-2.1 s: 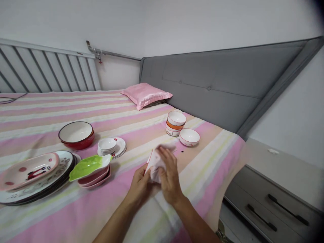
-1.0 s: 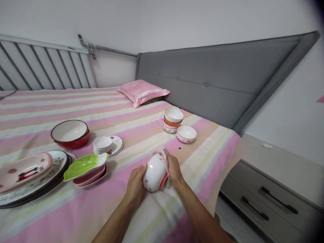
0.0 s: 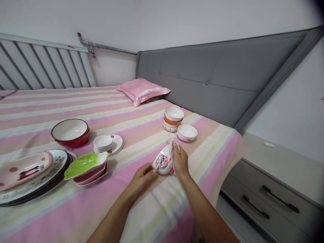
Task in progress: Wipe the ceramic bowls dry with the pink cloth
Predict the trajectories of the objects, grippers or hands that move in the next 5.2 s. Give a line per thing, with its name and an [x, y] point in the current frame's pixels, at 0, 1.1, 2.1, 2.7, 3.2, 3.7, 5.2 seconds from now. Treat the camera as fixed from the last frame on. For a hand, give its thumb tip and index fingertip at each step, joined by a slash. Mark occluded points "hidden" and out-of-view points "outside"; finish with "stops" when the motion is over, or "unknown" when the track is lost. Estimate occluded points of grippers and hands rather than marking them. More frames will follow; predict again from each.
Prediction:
white patterned ceramic bowl: [164, 161] [145, 174] [152, 170] [150, 171] [150, 163] [145, 161] [144, 162]
pink cloth: [173, 150] [144, 166] [153, 160] [150, 158] [164, 163] [160, 164] [161, 161]
left hand: [157, 169]/[160, 167] [148, 163]/[150, 161] [150, 163]/[152, 166] [147, 161]/[150, 162] [140, 157]/[143, 157] [133, 157]/[137, 152] [133, 157]/[138, 152]
right hand: [175, 144]/[170, 144] [144, 167]/[142, 153] [153, 159]/[151, 149] [152, 156]/[150, 147] [167, 148]/[161, 149] [163, 151]/[159, 150] [160, 160]/[165, 146]

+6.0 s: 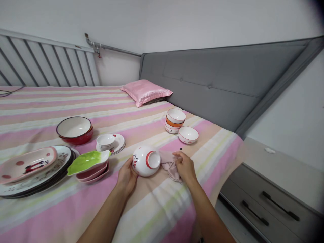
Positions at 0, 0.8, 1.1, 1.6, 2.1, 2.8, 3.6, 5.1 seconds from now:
pink cloth: [171, 166] [167, 168] [171, 165] [172, 165] [172, 165] [171, 165] [172, 165] [176, 171]
left hand: [133, 157]/[139, 152] [134, 157]/[139, 153] [135, 157]/[140, 153] [133, 156]/[139, 151] [133, 157]/[138, 151] [134, 157]/[140, 151] [133, 157]/[139, 151] [141, 156]/[144, 152]
right hand: [179, 160]/[173, 154] [168, 156]/[163, 154] [154, 165]/[149, 163] [149, 170]/[152, 153] [153, 168]/[155, 156] [147, 174]/[151, 154] [158, 168]/[150, 161] [157, 166]/[160, 155]

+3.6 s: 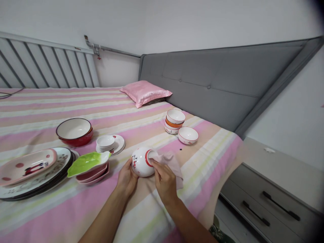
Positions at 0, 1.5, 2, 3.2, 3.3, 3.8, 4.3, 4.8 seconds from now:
white patterned ceramic bowl: [144, 162] [148, 163] [154, 164] [150, 163] [150, 163] [148, 163] [142, 161] [143, 162]
pink cloth: [172, 166] [176, 171] [178, 174] [163, 171] [163, 172] [174, 167] [171, 165] [169, 167]
left hand: [133, 158]/[139, 152] [141, 157]/[144, 153] [147, 159]/[151, 158] [144, 158]/[146, 156] [143, 157]/[145, 154] [141, 158]/[143, 156] [134, 158]/[138, 153] [133, 159]/[137, 152]
right hand: [158, 169]/[150, 161] [157, 166]/[160, 156] [164, 164]/[167, 154] [164, 161]/[161, 153] [163, 162]/[158, 154] [156, 166]/[152, 158] [148, 175]/[144, 162] [156, 172]/[153, 169]

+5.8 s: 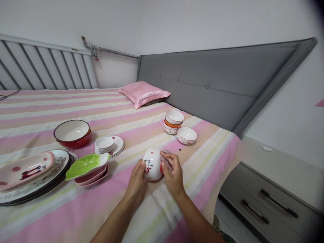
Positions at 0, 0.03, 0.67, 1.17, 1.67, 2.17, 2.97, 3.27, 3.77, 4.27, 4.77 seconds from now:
white patterned ceramic bowl: [153, 165] [154, 165] [155, 172] [156, 172] [160, 171] [162, 169] [152, 174] [158, 168] [160, 168] [151, 171] [149, 178]
pink cloth: [168, 165] [168, 165] [161, 158] [163, 156] [158, 155] [168, 155] [161, 156] [165, 152] [165, 152] [164, 158] [158, 165]
left hand: [148, 160]/[151, 159] [149, 161]/[152, 159] [154, 166]/[157, 166] [156, 168]/[159, 169] [158, 168]/[160, 172] [156, 183]/[156, 180] [154, 170]/[157, 173] [157, 184]/[159, 171] [158, 179]/[161, 176] [154, 171]/[154, 171] [152, 173]/[152, 175]
right hand: [163, 163]/[165, 157] [163, 163]/[164, 157] [161, 169]/[154, 167] [158, 167]/[155, 157] [166, 159]/[161, 150] [172, 155]/[166, 147] [155, 171]/[149, 159] [168, 159]/[163, 148] [169, 159]/[164, 148] [156, 170]/[151, 156] [160, 170]/[154, 157]

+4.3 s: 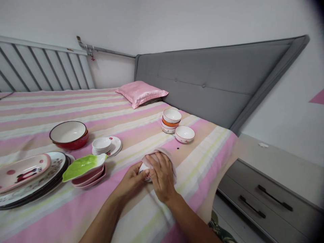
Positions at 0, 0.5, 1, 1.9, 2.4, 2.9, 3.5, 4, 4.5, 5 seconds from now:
white patterned ceramic bowl: [148, 170] [146, 178] [146, 177] [152, 170] [153, 169] [156, 168] [149, 171] [152, 172] [149, 172] [156, 167]
pink cloth: [161, 157] [155, 164] [157, 161] [156, 155] [157, 156] [166, 179] [162, 160] [154, 166] [149, 161] [165, 170]
left hand: [151, 170]/[151, 170] [149, 172]/[149, 174] [150, 173]/[151, 175] [148, 164]/[156, 165] [148, 164]/[157, 164] [148, 166]/[157, 167] [148, 167]/[155, 167] [148, 167]/[153, 173] [148, 165]/[154, 167] [152, 180]/[156, 169]
right hand: [153, 170]/[148, 156] [157, 169]/[151, 156] [152, 169]/[146, 158] [159, 163]/[154, 151] [160, 159]/[153, 151] [167, 153]/[161, 148] [146, 173]/[140, 161] [154, 165]/[155, 154] [147, 169]/[143, 157] [168, 152]/[161, 147]

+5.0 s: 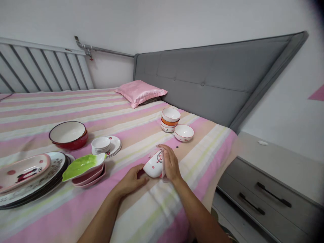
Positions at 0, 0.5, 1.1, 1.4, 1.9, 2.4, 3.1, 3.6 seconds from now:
white patterned ceramic bowl: [155, 165] [151, 172] [154, 169] [157, 167] [155, 169] [153, 171] [151, 171] hidden
pink cloth: [164, 169] [153, 154] [161, 163] [166, 173] [159, 156] [154, 155] [167, 159] [159, 159]
left hand: [151, 178]/[155, 168] [152, 174]/[154, 173] [154, 185]/[156, 173] [154, 180]/[158, 175] [150, 173]/[153, 171] [155, 182]/[157, 181] [154, 180]/[156, 179] [149, 175]/[152, 168]
right hand: [167, 151]/[159, 146] [159, 159]/[150, 150] [163, 155]/[155, 145] [168, 152]/[161, 144] [144, 173]/[137, 163] [160, 157]/[150, 150] [156, 164]/[150, 151] [139, 177]/[133, 165]

